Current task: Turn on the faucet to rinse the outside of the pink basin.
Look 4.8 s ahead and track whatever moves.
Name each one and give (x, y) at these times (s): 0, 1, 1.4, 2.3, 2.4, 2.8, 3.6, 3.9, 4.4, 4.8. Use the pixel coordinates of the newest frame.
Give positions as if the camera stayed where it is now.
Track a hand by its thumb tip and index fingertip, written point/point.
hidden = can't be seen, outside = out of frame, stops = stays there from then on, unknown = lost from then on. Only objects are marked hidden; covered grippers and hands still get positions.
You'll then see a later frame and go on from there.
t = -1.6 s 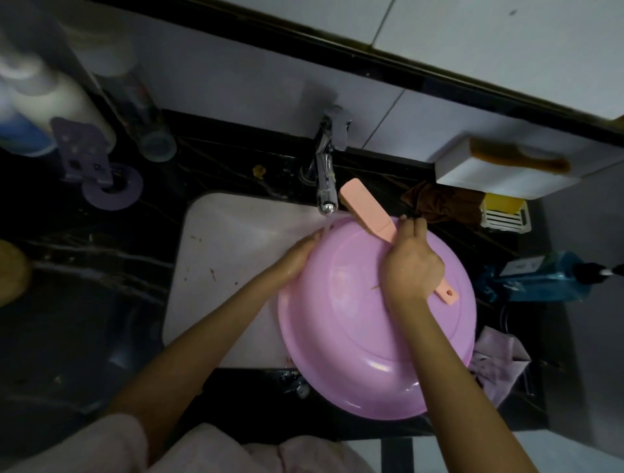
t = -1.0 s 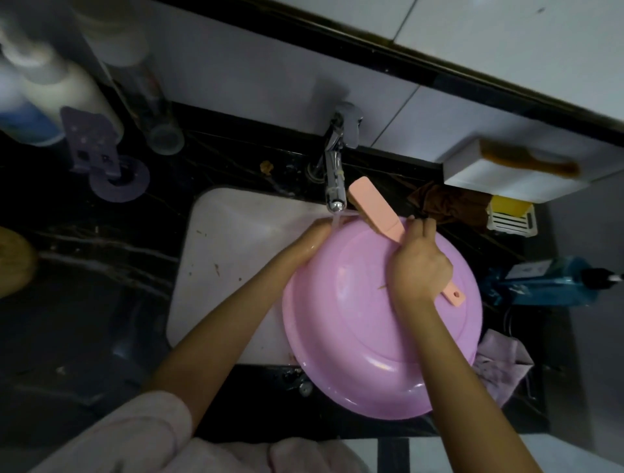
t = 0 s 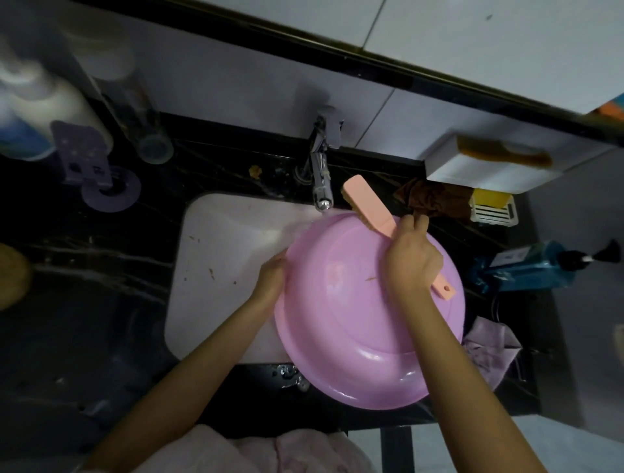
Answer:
pink plastic basin: (369, 310) (379, 311) (380, 311) (371, 326) (370, 322) (369, 308) stops
peach scrub brush: (393, 230) (380, 229) (377, 226) (390, 236) (397, 235) (398, 232) (388, 226) (394, 230) (392, 228) (385, 224)
left hand: (290, 268)/(300, 252) (316, 236)/(324, 229) (312, 243)/(322, 238) (289, 276)/(297, 276) (297, 261)/(304, 263) (336, 217)/(348, 213) (321, 230)/(332, 232) (333, 222)/(347, 220) (342, 213)/(353, 210) (275, 257)/(283, 250)
right hand: (408, 240)/(409, 225) (388, 236)/(392, 207) (388, 231)/(391, 204) (404, 243)/(405, 228) (413, 241)/(415, 228) (406, 242)/(409, 225) (402, 235)/(405, 219) (406, 239)/(411, 217) (403, 239)/(405, 228) (402, 229)/(401, 217)

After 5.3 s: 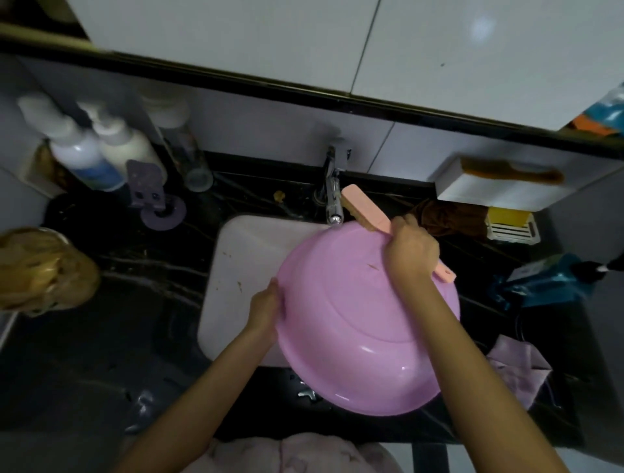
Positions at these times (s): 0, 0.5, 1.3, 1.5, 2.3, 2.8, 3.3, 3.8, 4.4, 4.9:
pink plastic basin: (366, 318) (310, 310) (290, 305) (287, 304) (288, 305) (296, 291) (312, 323) (303, 329) (303, 329) (329, 313)
peach scrub brush: (393, 230) (378, 249) (353, 260) (337, 262) (375, 296) (400, 305) (402, 294) (377, 279) (375, 276) (403, 273)
left hand: (276, 278)/(284, 289) (222, 294)/(229, 301) (213, 302)/(217, 306) (211, 302)/(215, 308) (213, 305)/(220, 309) (207, 309)/(225, 294) (244, 284)/(246, 286) (355, 242)/(345, 249) (354, 248)/(341, 251) (375, 273)/(384, 263)
right hand: (403, 237)/(399, 228) (375, 249)/(369, 248) (354, 257)/(345, 263) (334, 266)/(325, 262) (373, 294)/(360, 292) (380, 288)/(386, 299) (394, 295)/(387, 288) (373, 280)/(363, 285) (371, 277)/(363, 282) (398, 271)/(388, 273)

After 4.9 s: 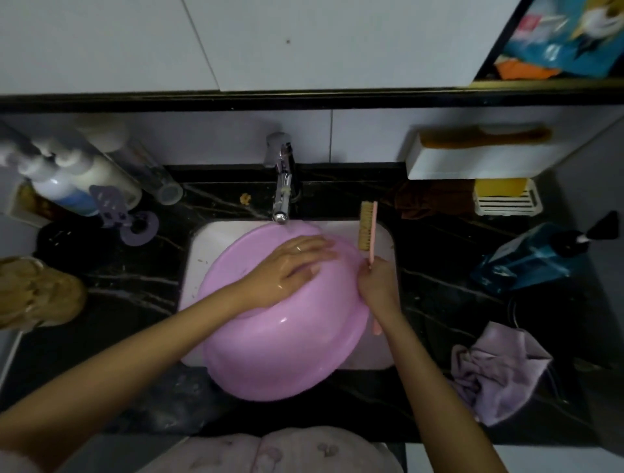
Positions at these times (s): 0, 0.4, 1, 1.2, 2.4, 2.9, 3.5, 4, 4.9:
pink plastic basin: (285, 312) (330, 305) (347, 302) (345, 299) (353, 297) (289, 302) (232, 331) (169, 323) (179, 335)
peach scrub brush: (371, 263) (431, 265) (465, 281) (463, 282) (480, 308) (409, 301) (393, 295) (375, 304) (286, 221)
left hand: (319, 268)/(334, 255) (299, 225)/(304, 231) (281, 263)/(302, 266) (290, 255)/(306, 258) (292, 266)/(303, 271) (199, 297)/(208, 264) (142, 403)/(95, 358) (66, 438)/(60, 404) (138, 418)/(135, 399)
right hand: (364, 261)/(357, 265) (418, 270)/(409, 275) (442, 276)/(441, 269) (439, 262)/(430, 281) (460, 289)/(468, 279) (380, 290)/(375, 284) (379, 289)/(376, 292) (373, 307)/(358, 281) (288, 227)/(275, 204)

